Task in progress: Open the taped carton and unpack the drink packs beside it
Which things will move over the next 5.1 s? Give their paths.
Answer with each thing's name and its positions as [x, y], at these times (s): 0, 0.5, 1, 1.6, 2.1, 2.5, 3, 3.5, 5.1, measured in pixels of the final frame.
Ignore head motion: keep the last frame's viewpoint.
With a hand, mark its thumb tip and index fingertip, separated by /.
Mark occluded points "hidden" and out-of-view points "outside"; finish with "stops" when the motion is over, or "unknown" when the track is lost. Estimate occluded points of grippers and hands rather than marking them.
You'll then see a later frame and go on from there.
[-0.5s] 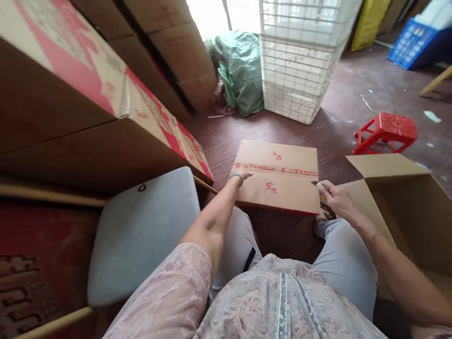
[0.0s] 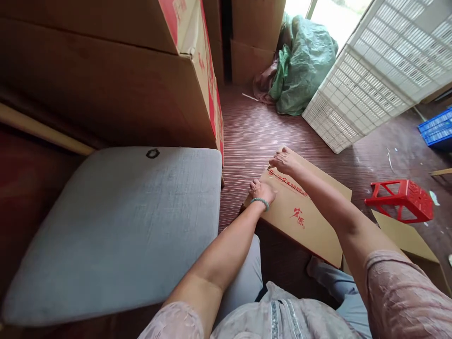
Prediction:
pale green utility knife: [272, 166] [263, 172] [263, 170] [272, 174] [280, 177] [274, 176] [264, 172] [269, 171] [342, 192]
left hand: [277, 192]/[264, 185] [281, 191]/[264, 181] [267, 183]/[258, 179] [262, 186]/[259, 182] [265, 181]/[261, 184] unknown
right hand: [277, 166]/[274, 169] [265, 169]/[267, 173] [264, 168]/[267, 171] [274, 162]/[273, 165] [282, 181]/[279, 180] [275, 180]/[273, 183] [266, 175]/[265, 178] [268, 175]/[269, 180] [340, 193]/[337, 193]

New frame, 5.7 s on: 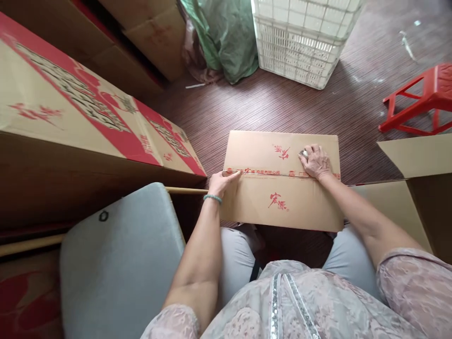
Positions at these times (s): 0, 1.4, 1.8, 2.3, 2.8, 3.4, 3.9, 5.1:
taped brown carton with red logo: [280, 179] [282, 179] [283, 180] [284, 179] [281, 179] [280, 178] [280, 180] [286, 211]
pale green utility knife: [304, 153] [303, 154] [301, 155] [301, 156] [301, 155] [294, 161] [279, 177] [308, 275]
right hand: [300, 157]/[304, 151] [303, 158]/[303, 153] [302, 158]/[301, 154] [303, 159]/[300, 153] [302, 159]/[300, 152] [289, 169]/[291, 159] [285, 178]/[281, 181] [316, 269]/[311, 261]

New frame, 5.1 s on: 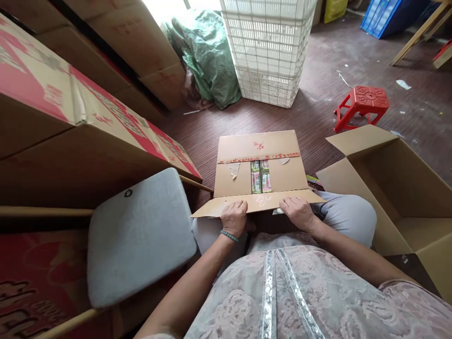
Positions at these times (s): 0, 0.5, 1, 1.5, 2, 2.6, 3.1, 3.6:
taped brown carton with red logo: [260, 171] [260, 166] [262, 172] [265, 169] [271, 172] [264, 162] [260, 168] [257, 168]
pale green utility knife: [278, 211] [275, 177] [276, 191] [281, 201] [302, 209] [307, 164] [303, 155] [304, 161]
left hand: [241, 209]/[247, 205] [242, 184]/[243, 185] [242, 194]/[245, 192] [251, 201]/[256, 192] [284, 221]/[280, 202] [264, 197]/[268, 177] [251, 173]/[254, 167] [241, 132]/[235, 134]
right hand: [282, 204]/[280, 203] [284, 178]/[279, 179] [285, 191]/[281, 190] [288, 199]/[286, 196] [308, 206]/[298, 199] [309, 165]/[308, 161] [305, 157]/[304, 159] [305, 161]/[307, 159]

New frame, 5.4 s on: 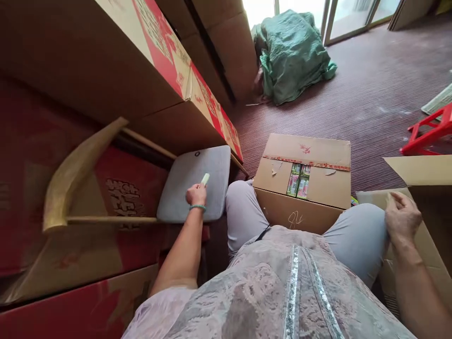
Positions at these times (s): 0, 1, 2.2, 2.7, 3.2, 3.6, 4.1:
taped brown carton with red logo: [302, 176] [300, 170] [299, 168] [299, 161] [296, 165] [296, 168] [301, 169]
left hand: [204, 183]/[207, 186] [299, 188]/[299, 172] [291, 156]/[295, 157] [290, 148]/[297, 153] [293, 149]/[297, 155] [293, 148]/[297, 153] [282, 164]/[272, 159]
right hand: [390, 194]/[389, 193] [309, 163]/[307, 162] [310, 162]/[306, 159] [305, 156]/[303, 156] [307, 164]/[315, 155] [304, 169]/[311, 160] [307, 168]/[311, 158]

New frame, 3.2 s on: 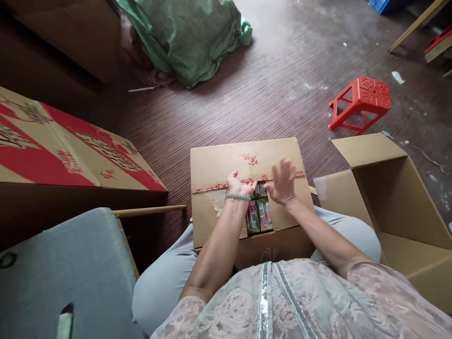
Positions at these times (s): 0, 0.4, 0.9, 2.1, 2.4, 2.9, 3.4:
taped brown carton with red logo: [250, 191] [251, 194] [258, 194] [257, 182] [255, 180] [254, 177] [257, 183]
left hand: [238, 171]/[245, 173] [238, 168]/[245, 170] [230, 197]/[213, 193] [187, 198]/[194, 200] [188, 197]/[198, 200] [185, 199]/[202, 204] [196, 207]/[200, 210]
right hand: [263, 184]/[268, 169] [260, 189]/[264, 173] [264, 188]/[265, 173] [247, 179]/[241, 181] [246, 178]/[242, 179] [249, 175]/[244, 177] [245, 177]/[240, 185]

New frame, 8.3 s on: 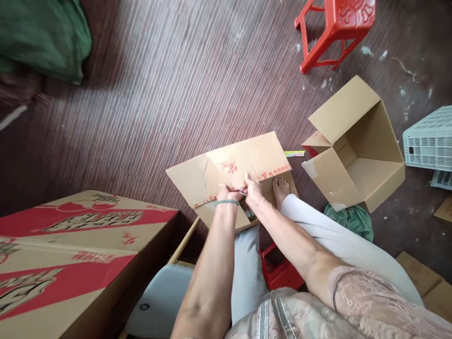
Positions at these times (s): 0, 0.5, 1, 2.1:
taped brown carton with red logo: [233, 181] [240, 184] [242, 185] [236, 173]
left hand: [228, 178]/[234, 175] [217, 194]/[219, 190] [182, 172]/[189, 171] [239, 194]/[237, 177]
right hand: [246, 168]/[247, 180] [233, 177]/[235, 183] [210, 163]/[207, 170] [235, 153]/[241, 134]

